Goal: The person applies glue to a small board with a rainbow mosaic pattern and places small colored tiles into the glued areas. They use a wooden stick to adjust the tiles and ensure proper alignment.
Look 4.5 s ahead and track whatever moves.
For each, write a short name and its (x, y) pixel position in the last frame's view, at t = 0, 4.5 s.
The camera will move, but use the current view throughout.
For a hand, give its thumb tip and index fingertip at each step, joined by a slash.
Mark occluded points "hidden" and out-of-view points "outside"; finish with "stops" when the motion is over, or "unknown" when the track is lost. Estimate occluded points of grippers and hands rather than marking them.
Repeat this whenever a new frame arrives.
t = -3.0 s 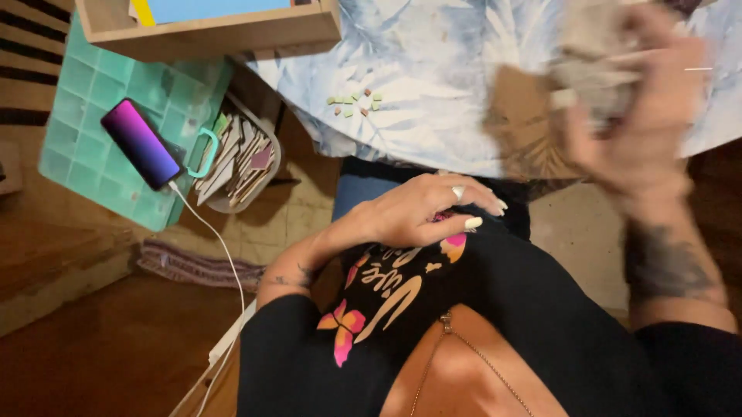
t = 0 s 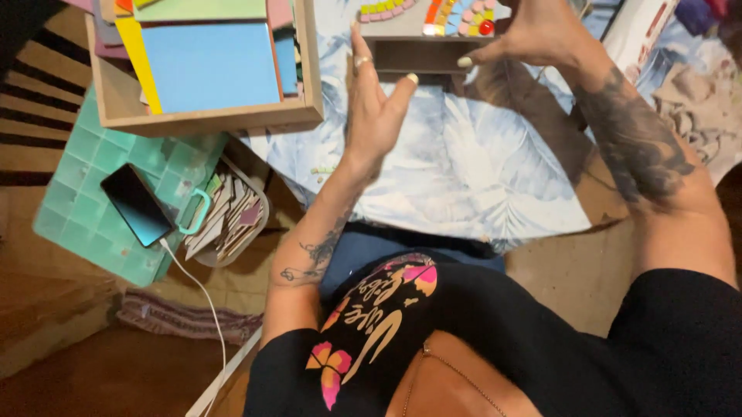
rainbow mosaic wooden box: (423, 29) (469, 140)
left hand: (408, 77)/(350, 26) (455, 222)/(452, 177)

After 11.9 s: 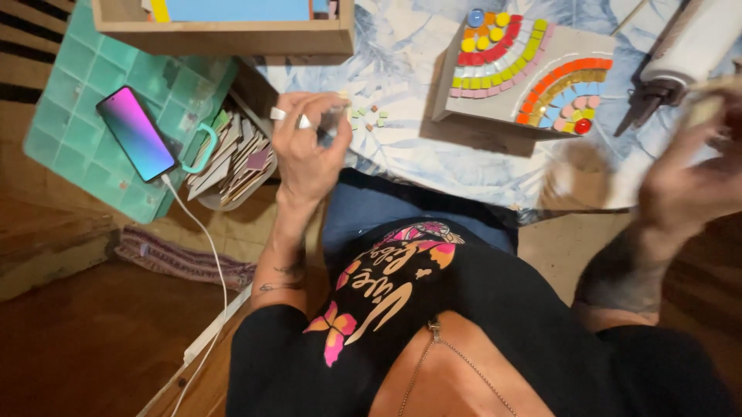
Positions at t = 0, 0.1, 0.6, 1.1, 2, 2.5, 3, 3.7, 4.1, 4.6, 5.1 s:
small light green tile: hidden hidden (511, 166) (512, 169) (507, 167) (510, 127) (506, 122) stops
left hand: (346, 115)/(345, 110) (389, 139)/(387, 136) (508, 172)/(514, 154) (506, 173)/(518, 158) (487, 171)/(497, 156) (486, 163)/(494, 133) (487, 159)/(493, 132) (488, 149)/(499, 132) stops

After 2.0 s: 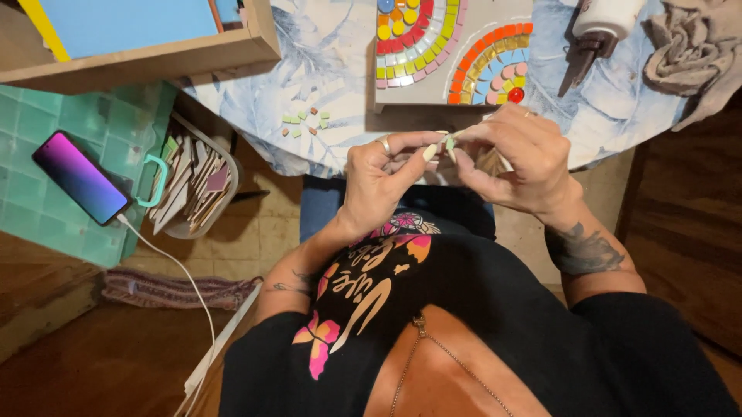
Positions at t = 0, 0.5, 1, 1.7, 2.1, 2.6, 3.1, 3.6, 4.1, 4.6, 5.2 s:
small light green tile: (450, 144) (443, 103) (438, 98) (441, 98) (441, 97) (441, 96) stops
left hand: (428, 151)/(436, 135) (426, 143)/(430, 111) (426, 140)/(429, 110) (425, 129)/(435, 109) (423, 128)/(434, 110) (423, 128)/(434, 109) (423, 132)/(432, 111) (422, 131)/(431, 110) (422, 131)/(430, 110) (443, 122)/(448, 116) (441, 106)/(447, 110)
right hand: (451, 144)/(461, 143) (446, 100)/(454, 96) (446, 101)/(454, 90) (456, 108)/(454, 114) (450, 106)/(454, 107) (441, 106)/(452, 85) (447, 97)/(449, 84) (447, 96)/(449, 83) (446, 96)/(448, 83) (515, 86)/(516, 66) (479, 71)/(458, 69)

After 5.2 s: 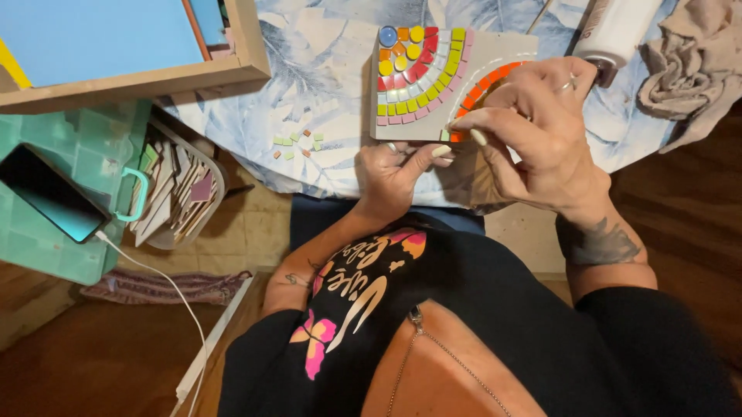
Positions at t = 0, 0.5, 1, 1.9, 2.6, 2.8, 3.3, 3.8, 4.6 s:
left hand: (442, 150)/(446, 151) (439, 145)/(444, 153) (440, 145)/(442, 148) (438, 146)/(433, 137) (443, 149)/(438, 137) (441, 161)/(442, 161) (431, 162)/(432, 155) (433, 161)/(435, 147) (432, 161)/(433, 153)
right hand: (483, 125)/(462, 120) (470, 126)/(454, 120) (473, 125)/(457, 120) (476, 141)/(454, 132) (476, 141)/(457, 132) (464, 148)/(468, 123) (439, 140)/(460, 126) stops

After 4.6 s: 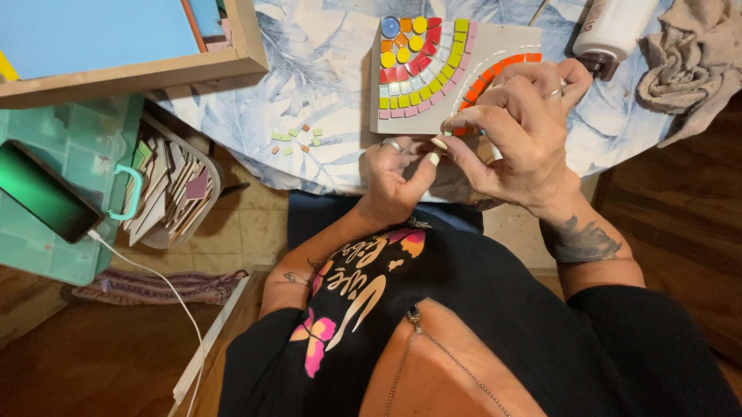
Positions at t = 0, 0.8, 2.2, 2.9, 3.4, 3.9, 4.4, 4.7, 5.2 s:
small light green tile: (305, 148) (305, 148) (305, 148) (305, 148) (368, 152) (429, 157) (490, 161) (488, 157) (481, 156)
left hand: (433, 156)/(434, 148) (434, 156)/(440, 143) (439, 187)/(438, 184) (230, 161)/(227, 144) (241, 172)/(241, 154) (416, 232)/(433, 203) (489, 200)/(512, 159) (491, 200)/(511, 152) (484, 205)/(505, 151)
right hand: (445, 132)/(459, 123) (444, 130)/(461, 123) (566, 160)/(568, 151) (328, 170)/(318, 151) (297, 164)/(304, 156) (447, 212)/(443, 205) (542, 171)/(553, 153) (515, 175)/(530, 163) (499, 168)/(513, 157)

